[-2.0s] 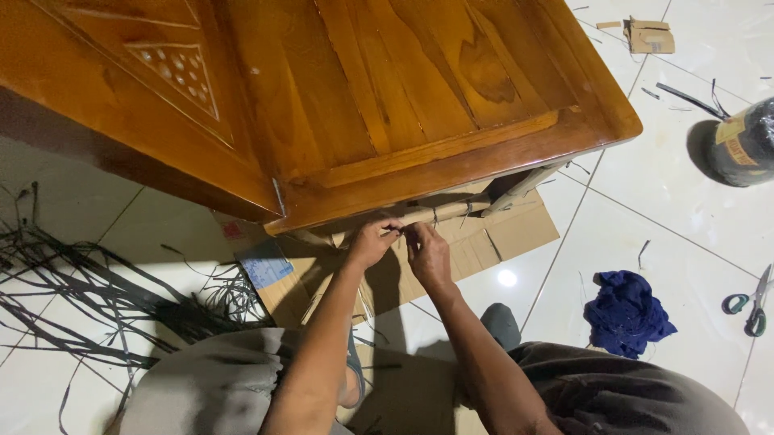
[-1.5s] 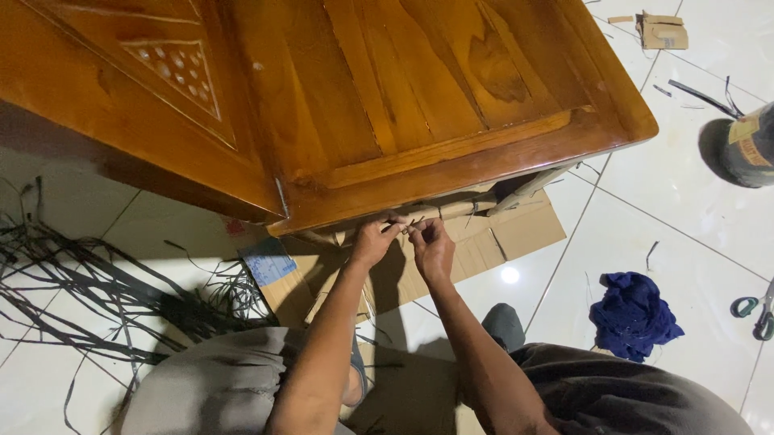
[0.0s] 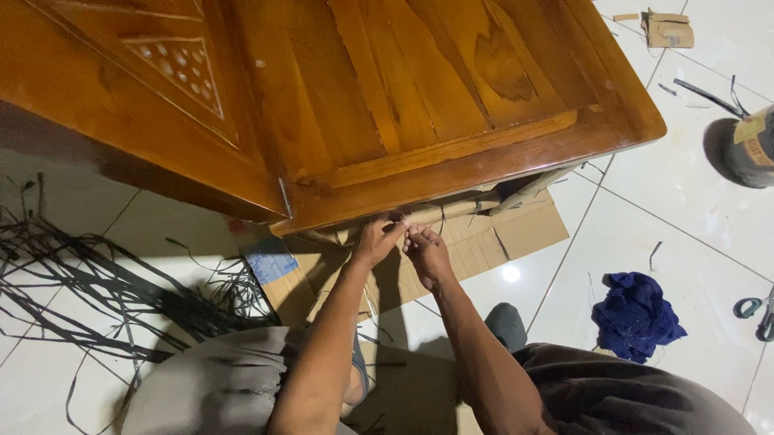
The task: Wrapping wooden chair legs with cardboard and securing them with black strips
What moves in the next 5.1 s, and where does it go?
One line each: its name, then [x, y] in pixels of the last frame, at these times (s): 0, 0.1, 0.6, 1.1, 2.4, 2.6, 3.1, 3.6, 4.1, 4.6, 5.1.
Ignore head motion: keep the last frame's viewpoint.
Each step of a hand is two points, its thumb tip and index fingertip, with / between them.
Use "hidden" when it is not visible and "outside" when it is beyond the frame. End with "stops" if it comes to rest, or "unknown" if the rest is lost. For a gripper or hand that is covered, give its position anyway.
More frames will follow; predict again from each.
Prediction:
left hand: [403, 225]/[395, 238] [408, 226]/[398, 234] [401, 215]/[390, 223] [392, 207]/[389, 225] [403, 220]/[395, 235] [406, 220]/[396, 232] [398, 230]/[399, 236] [397, 238]/[399, 232] [396, 235]/[400, 231] [395, 231]/[394, 229] [397, 235]/[401, 229]

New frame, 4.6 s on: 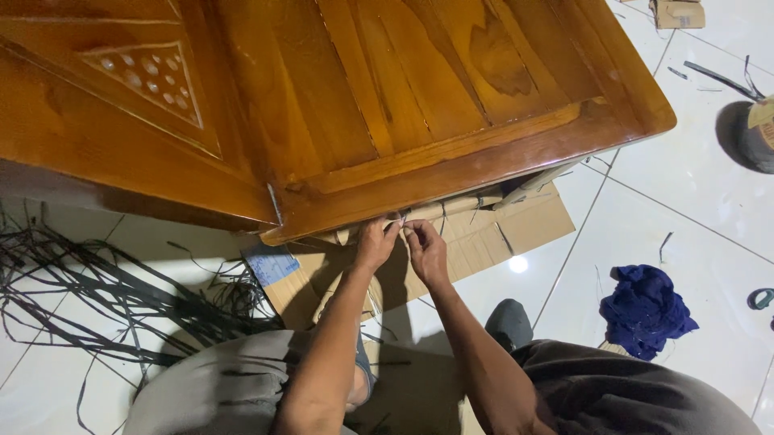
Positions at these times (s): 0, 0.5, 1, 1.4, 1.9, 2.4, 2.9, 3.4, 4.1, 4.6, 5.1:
short black tie strip: hidden hidden hidden hidden hidden hidden hidden hidden [378, 314] [364, 302] [376, 270]
left hand: [397, 225]/[395, 223] [398, 229]/[402, 223] [394, 224]/[398, 225] [392, 221]/[393, 225] [395, 221]/[393, 232] [393, 218]/[394, 219] [401, 228]/[393, 206] [390, 250]/[386, 222] [326, 266]/[329, 255] [326, 269]/[330, 260] [345, 277]/[346, 266]
right hand: [407, 232]/[404, 230] [406, 228]/[405, 226] [404, 229]/[403, 229] [408, 237]/[407, 241] [406, 241]/[406, 247] [402, 246]/[402, 252] [409, 269]/[412, 272] [431, 297]/[435, 296] [390, 327]/[386, 321] [391, 319]/[391, 311] [407, 295]/[402, 273]

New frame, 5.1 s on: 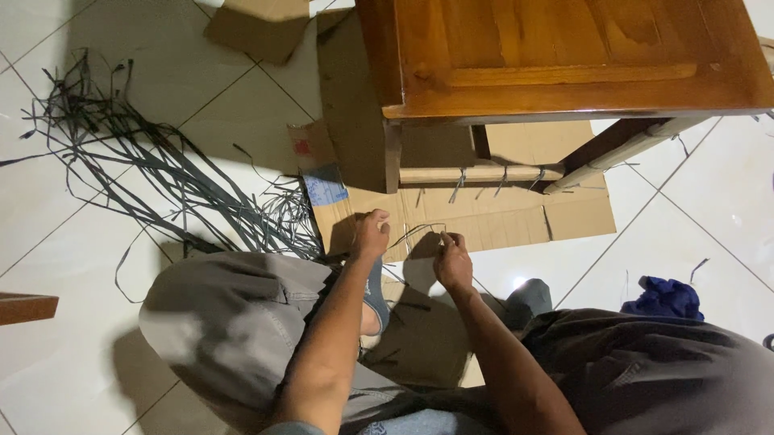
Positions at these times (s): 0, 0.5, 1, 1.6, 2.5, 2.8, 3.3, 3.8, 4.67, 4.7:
short black tie strip: [417, 227] [441, 215] [444, 212] [425, 234] [429, 231] [436, 232] [445, 212] [432, 195] stops
left hand: [386, 227]/[388, 218] [420, 234]/[423, 232] [430, 230]/[434, 216] [423, 218]/[422, 217] [429, 219]/[424, 219] [436, 231]/[434, 231] [428, 200]/[431, 187] [423, 184]/[426, 172] [429, 174]/[427, 173] [429, 175]/[426, 173]
right hand: [441, 256]/[441, 235] [451, 235]/[445, 219] [452, 239]/[447, 223] [435, 267]/[434, 268] [433, 251]/[431, 253] [435, 242]/[435, 239] [445, 240]/[445, 241] [433, 200]/[431, 201] [430, 195]/[430, 194] [429, 196]/[429, 194]

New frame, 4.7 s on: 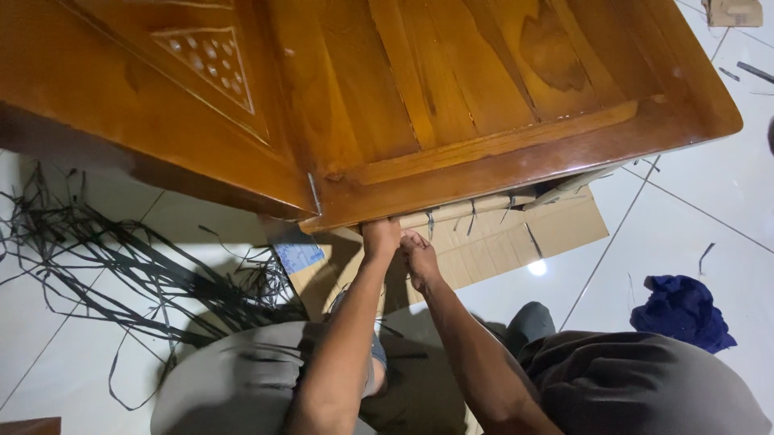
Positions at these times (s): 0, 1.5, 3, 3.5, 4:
short black tie strip: [403, 236] [394, 217] [394, 213] [389, 223] [393, 228]
left hand: [398, 212]/[396, 210] [388, 229]/[394, 219] [389, 217]/[390, 213] [385, 228]/[388, 225] [384, 234]/[384, 229]
right hand: [400, 240]/[399, 240] [389, 202]/[389, 203] [399, 229]/[396, 224] [395, 234]/[396, 240] [401, 244]/[399, 248]

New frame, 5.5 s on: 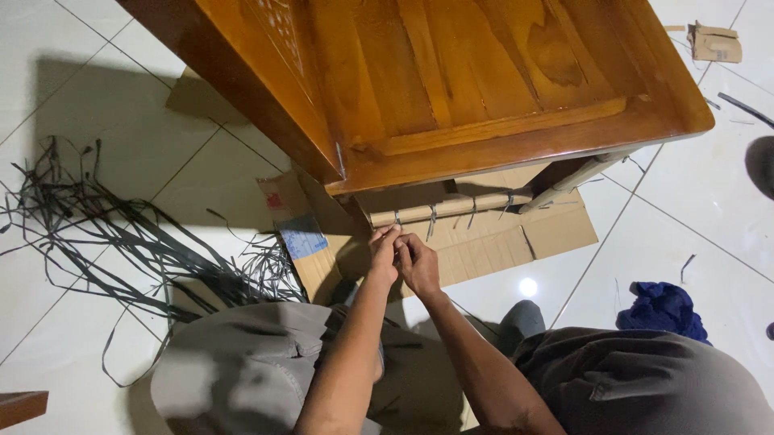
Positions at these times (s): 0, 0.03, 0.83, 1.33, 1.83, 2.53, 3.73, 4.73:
left hand: [398, 225]/[396, 224] [398, 225]/[396, 225] [395, 234]/[394, 229] [392, 232]/[394, 231] [397, 217]/[395, 217] stops
right hand: [400, 245]/[395, 248] [400, 245]/[396, 247] [398, 216]/[398, 219] [404, 217]/[405, 219] [400, 222]/[396, 219] stops

